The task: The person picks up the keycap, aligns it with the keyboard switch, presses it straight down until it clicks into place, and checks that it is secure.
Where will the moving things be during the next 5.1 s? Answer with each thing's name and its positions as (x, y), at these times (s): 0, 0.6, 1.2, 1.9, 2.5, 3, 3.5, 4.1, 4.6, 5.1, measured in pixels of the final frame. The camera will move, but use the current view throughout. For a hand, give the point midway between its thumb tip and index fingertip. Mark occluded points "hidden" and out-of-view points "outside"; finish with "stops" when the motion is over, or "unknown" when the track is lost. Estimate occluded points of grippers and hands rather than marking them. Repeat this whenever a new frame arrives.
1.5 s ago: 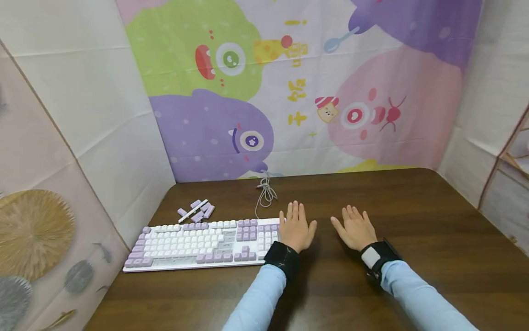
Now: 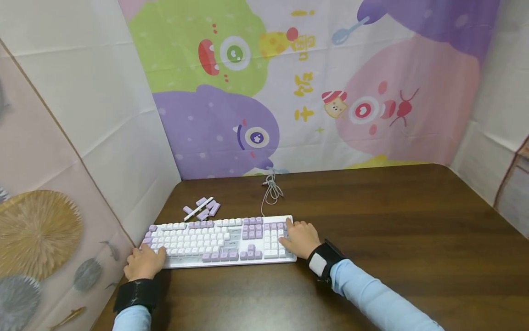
white and purple keyboard: (220, 242) (226, 243) (245, 247) (285, 250) (316, 252) (325, 253) (332, 254) (332, 254) (328, 256) (328, 256)
left hand: (155, 244) (158, 249) (174, 251) (211, 253) (238, 254) (246, 253) (252, 254) (252, 253) (211, 229) (188, 217)
right hand: (281, 226) (287, 229) (311, 239) (354, 239) (386, 242) (395, 243) (403, 245) (398, 253) (402, 259) unknown

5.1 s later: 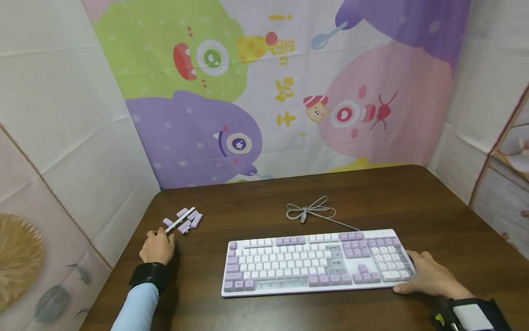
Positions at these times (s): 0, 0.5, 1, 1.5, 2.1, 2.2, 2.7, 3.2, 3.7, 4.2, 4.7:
white spacebar keycap: (180, 220) (181, 218) (183, 218) (186, 221) (187, 224) (187, 223) (208, 225) (228, 232) (240, 237) (258, 247) (270, 259)
left hand: (169, 230) (172, 232) (173, 231) (177, 233) (178, 236) (178, 235) (194, 236) (212, 240) (224, 244) (238, 252) (247, 260)

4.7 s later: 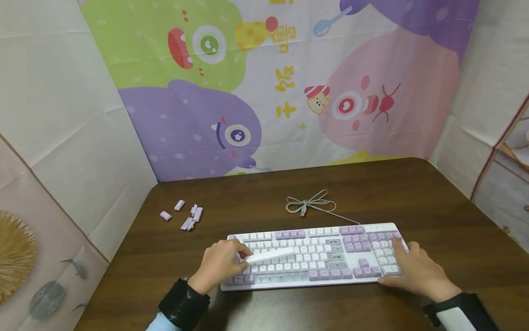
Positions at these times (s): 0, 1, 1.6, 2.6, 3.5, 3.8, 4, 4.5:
white spacebar keycap: (270, 255) (277, 276) (278, 277) stops
left hand: (247, 255) (256, 271) (256, 270) (262, 273) (258, 273) stops
right hand: (375, 254) (295, 290) (295, 293) (293, 293) (295, 295) stops

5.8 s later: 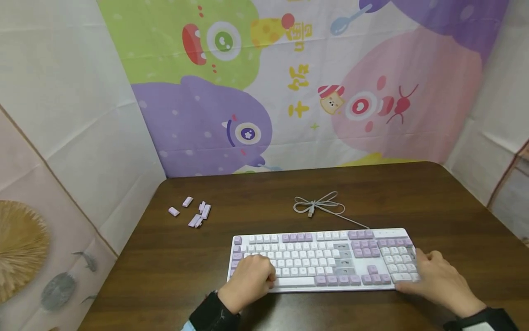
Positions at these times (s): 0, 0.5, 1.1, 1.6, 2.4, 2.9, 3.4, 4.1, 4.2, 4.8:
long purple keycap: (206, 211) (206, 211) (210, 209) (212, 207) (218, 213) (228, 215) (238, 217) (301, 231) (308, 234) (345, 253)
left hand: (264, 278) (260, 255) (210, 210) (208, 210) (215, 212) (225, 212) (238, 215) (294, 226) (301, 229) (338, 249)

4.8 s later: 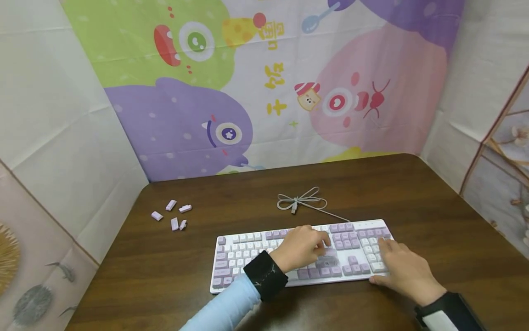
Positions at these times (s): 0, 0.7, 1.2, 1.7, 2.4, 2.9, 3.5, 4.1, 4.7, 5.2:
long purple keycap: (322, 246) (325, 254) (326, 255) hidden hidden hidden (331, 263) (329, 263) stops
left hand: (319, 243) (318, 254) (319, 255) (317, 260) (321, 270) (321, 272) (318, 272) (307, 265) (209, 209) (188, 203)
right hand: (364, 256) (326, 274) (327, 273) (327, 277) (325, 282) (328, 277) (384, 263) (384, 268) stops

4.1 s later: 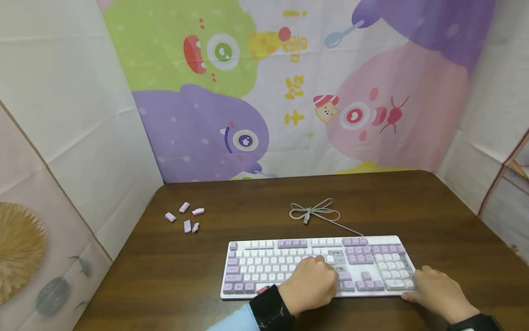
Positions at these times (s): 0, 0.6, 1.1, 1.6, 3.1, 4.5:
shorter purple keycap: (198, 211) (198, 211) (198, 211) (208, 212) (228, 228) (332, 241)
left hand: (320, 276) (222, 213) (201, 205) (206, 212) (224, 226) (324, 237)
right hand: (399, 285) (400, 285) (399, 285) (399, 285) (399, 285) (390, 276)

